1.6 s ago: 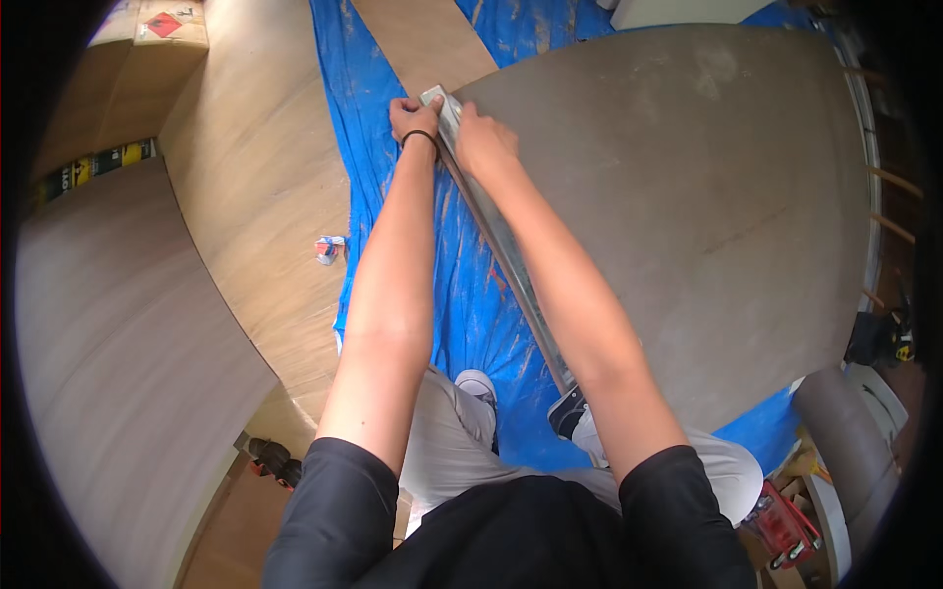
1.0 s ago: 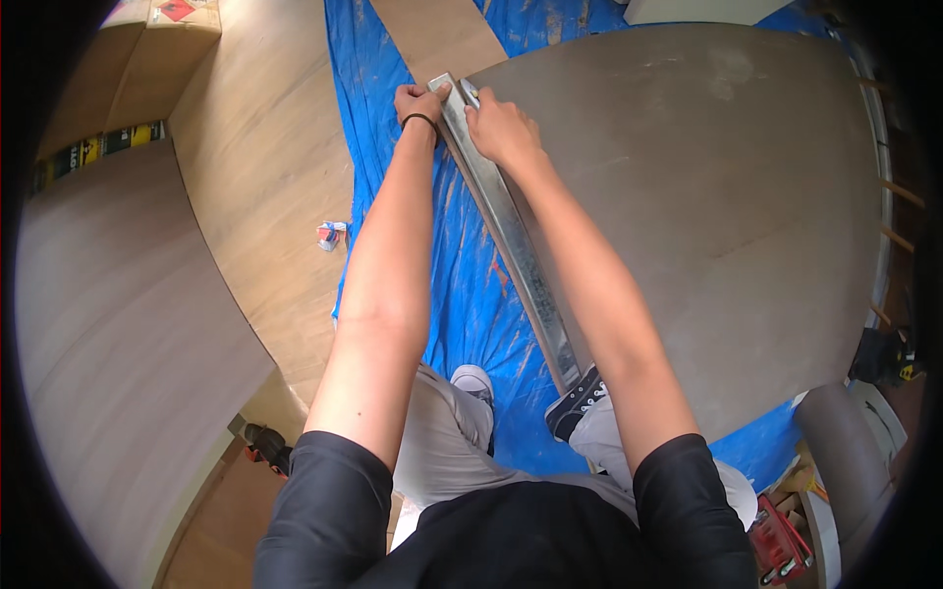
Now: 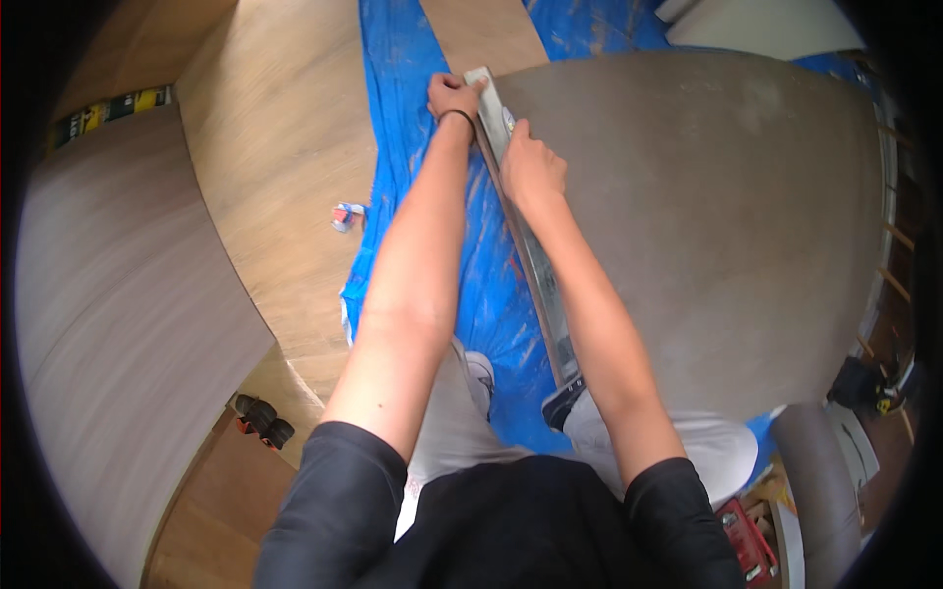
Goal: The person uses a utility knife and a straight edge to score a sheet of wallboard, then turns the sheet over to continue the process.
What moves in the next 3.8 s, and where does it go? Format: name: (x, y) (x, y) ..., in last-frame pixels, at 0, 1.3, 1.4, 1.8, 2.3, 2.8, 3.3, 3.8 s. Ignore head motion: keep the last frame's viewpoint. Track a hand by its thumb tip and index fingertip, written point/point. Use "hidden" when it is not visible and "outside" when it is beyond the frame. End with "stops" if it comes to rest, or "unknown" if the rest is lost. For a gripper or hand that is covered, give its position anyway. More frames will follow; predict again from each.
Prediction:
silver utility knife: (510, 124) (495, 85) (494, 83) (499, 88) (517, 134) (502, 90) (501, 84) (505, 80)
long metal straight edge: (530, 243) (526, 216) (527, 218) (529, 215) (530, 226) (525, 218) (530, 217) (533, 218)
right hand: (510, 146)/(522, 132) (488, 97)/(507, 98) (488, 98)/(509, 99) (497, 108)/(514, 107) (515, 157)/(532, 155) (498, 107)/(516, 109) (499, 96)/(518, 95) (505, 91)/(522, 87)

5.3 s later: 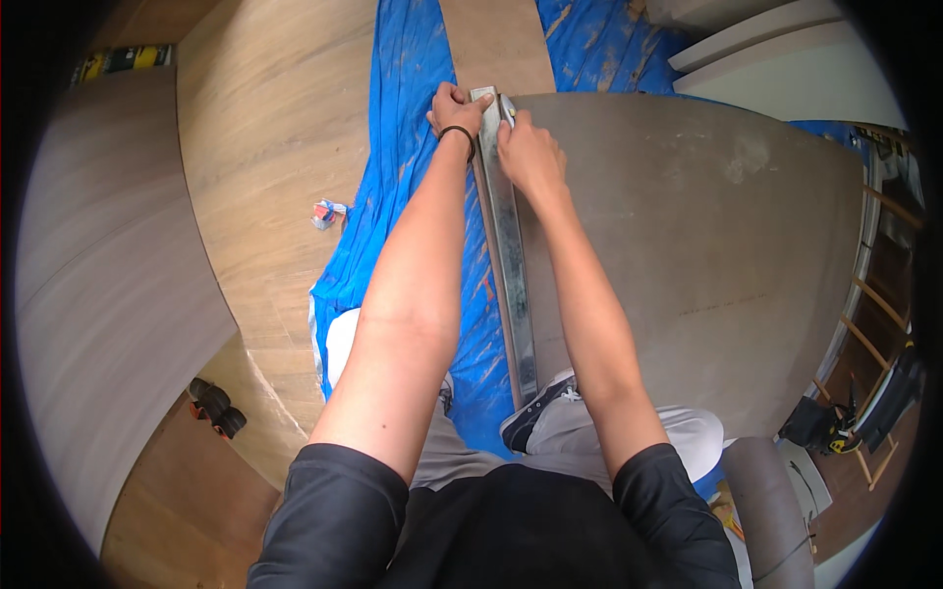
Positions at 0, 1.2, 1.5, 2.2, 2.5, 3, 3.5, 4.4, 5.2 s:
silver utility knife: (508, 112) (535, 89) (522, 90) (548, 78) (543, 78) (534, 95) (511, 118) (502, 115) (514, 111)
right hand: (504, 127)/(519, 128) (537, 105)/(548, 93) (530, 104)/(538, 87) (550, 92)/(561, 82) (545, 91)/(556, 83) (527, 112)/(542, 113) (508, 133)/(522, 133) (499, 131)/(514, 125) (507, 125)/(523, 127)

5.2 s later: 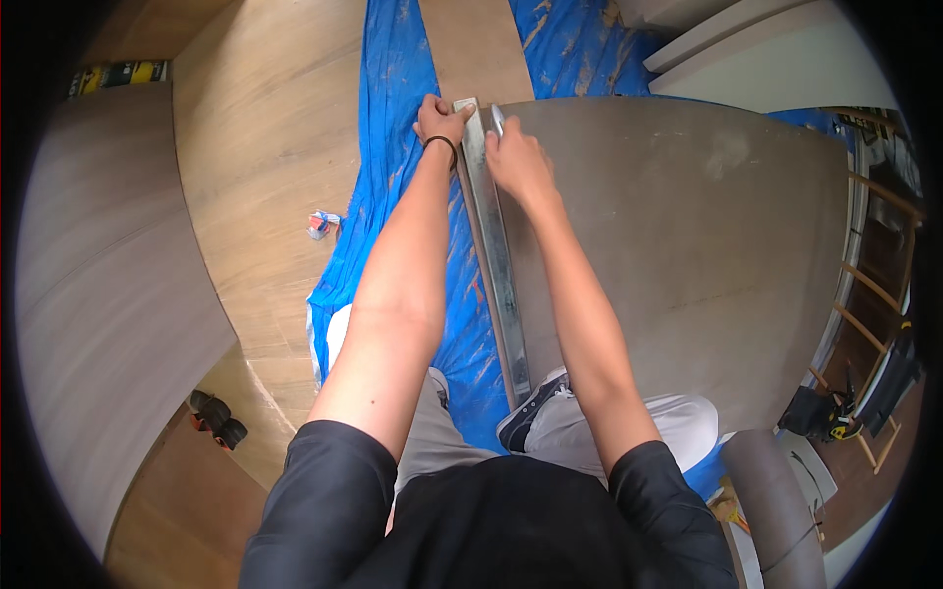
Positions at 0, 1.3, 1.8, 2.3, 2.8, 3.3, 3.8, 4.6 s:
silver utility knife: (498, 121) (493, 126) (496, 130) (503, 153) (495, 128) (492, 126) (542, 114) (541, 84)
right hand: (491, 135)/(507, 136) (486, 141)/(506, 136) (490, 146)/(506, 142) (497, 163)/(512, 166) (488, 139)/(505, 142) (489, 143)/(501, 142) (539, 137)/(550, 123) (534, 95)/(550, 83)

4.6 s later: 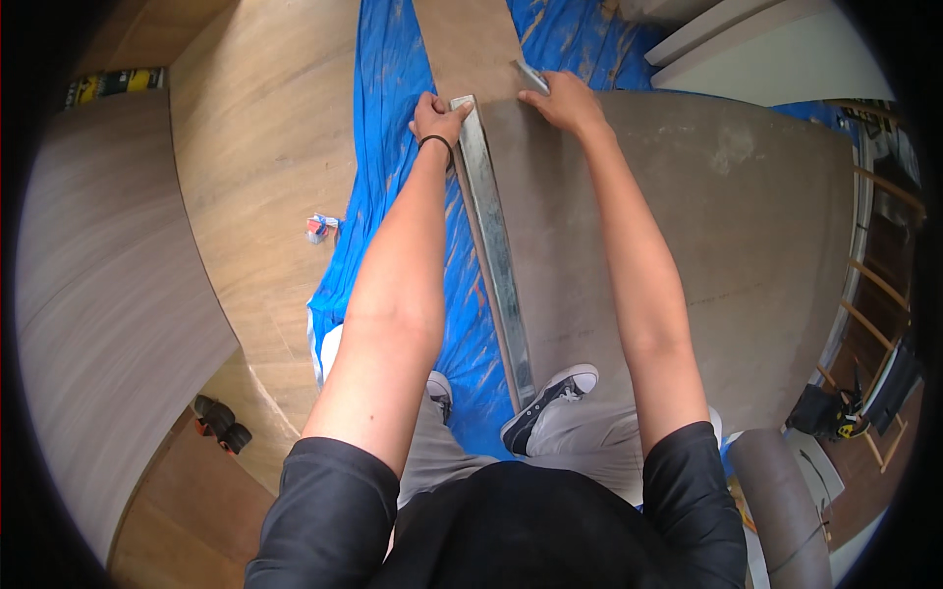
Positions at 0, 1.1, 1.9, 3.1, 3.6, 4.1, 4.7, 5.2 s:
silver utility knife: (533, 78) (522, 263) (503, 247) (536, 460) (536, 459) (533, 456) (533, 466) (566, 481)
long metal straight edge: (497, 246) (488, 248) (496, 333) (520, 390) (519, 389) (517, 383) (506, 356) (499, 327)
left hand: (472, 109)/(441, 113) (464, 86)/(429, 77) (477, 255)/(475, 194) (470, 211)/(464, 156) (470, 210)/(463, 147) (469, 216)/(464, 170) (477, 249)/(479, 192) (483, 260)/(484, 205)
right hand: (526, 89)/(543, 76) (511, 284)/(535, 272) (500, 271)/(521, 259) (531, 459)/(543, 459) (531, 459)/(544, 458) (527, 459)/(545, 454) (528, 461)/(544, 458) (527, 447)/(544, 448)

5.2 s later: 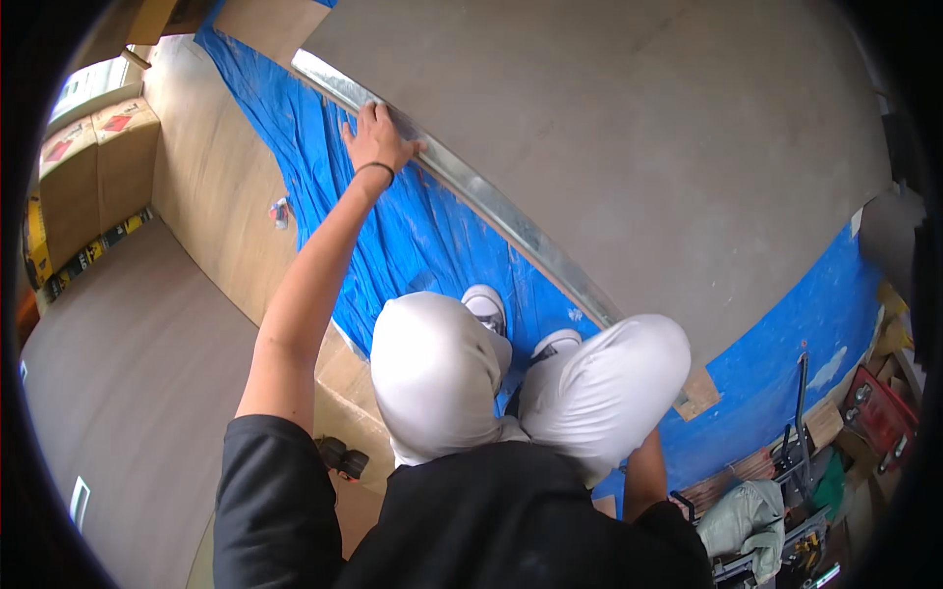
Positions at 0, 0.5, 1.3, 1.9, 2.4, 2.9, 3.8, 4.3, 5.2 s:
silver utility knife: (685, 368) (734, 367) (464, 148) (433, 129) (424, 128) (445, 140) (447, 135) (433, 135) (594, 284)
long metal straight edge: (498, 211) (500, 212) (487, 192) (489, 192) (494, 199) (502, 204) (498, 201) (499, 205) (505, 205)
right hand: (631, 347)/(653, 342) (714, 360)/(727, 364) (469, 161)/(479, 147) (441, 143)/(454, 131) (432, 148)/(445, 134) (463, 160)/(468, 143) (454, 151)/(470, 140) (449, 159)/(457, 142) (601, 302)/(609, 290)

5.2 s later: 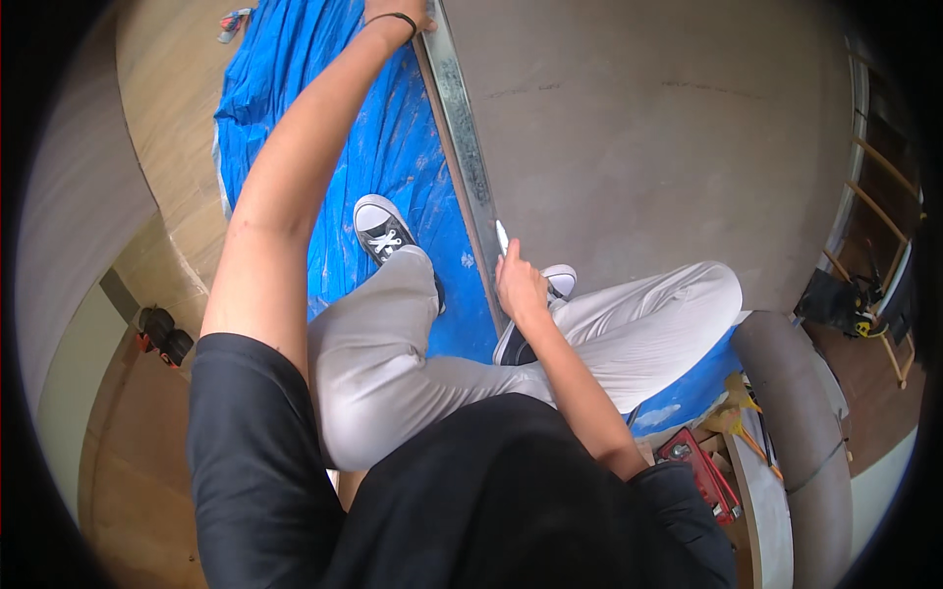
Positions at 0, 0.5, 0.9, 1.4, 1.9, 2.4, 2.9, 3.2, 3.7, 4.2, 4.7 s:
silver utility knife: (502, 240) (497, 139) (465, 45) (460, 42) (491, 178) (480, 68) (460, 45) (456, 41) (453, 36) (496, 197) (472, 47)
left hand: (426, 25)/outside (443, 82)/(435, 23) (445, 82)/(438, 23) (441, 70)/(439, 24) (444, 88)/(434, 26) (445, 84)/(440, 21) (444, 71)/(438, 21) (445, 58)/(440, 22) (440, 58)/(436, 19) (447, 87)/(440, 22) (445, 87)/(440, 20)
right hand: (501, 260)/(514, 252) (491, 161)/(507, 158) (462, 60)/(479, 60) (455, 63)/(475, 60) (487, 198)/(501, 191) (475, 89)/(492, 84) (455, 64)/(473, 59) (454, 63)/(470, 58) (449, 58)/(469, 49) (493, 215)/(508, 201) (467, 66)/(484, 62)

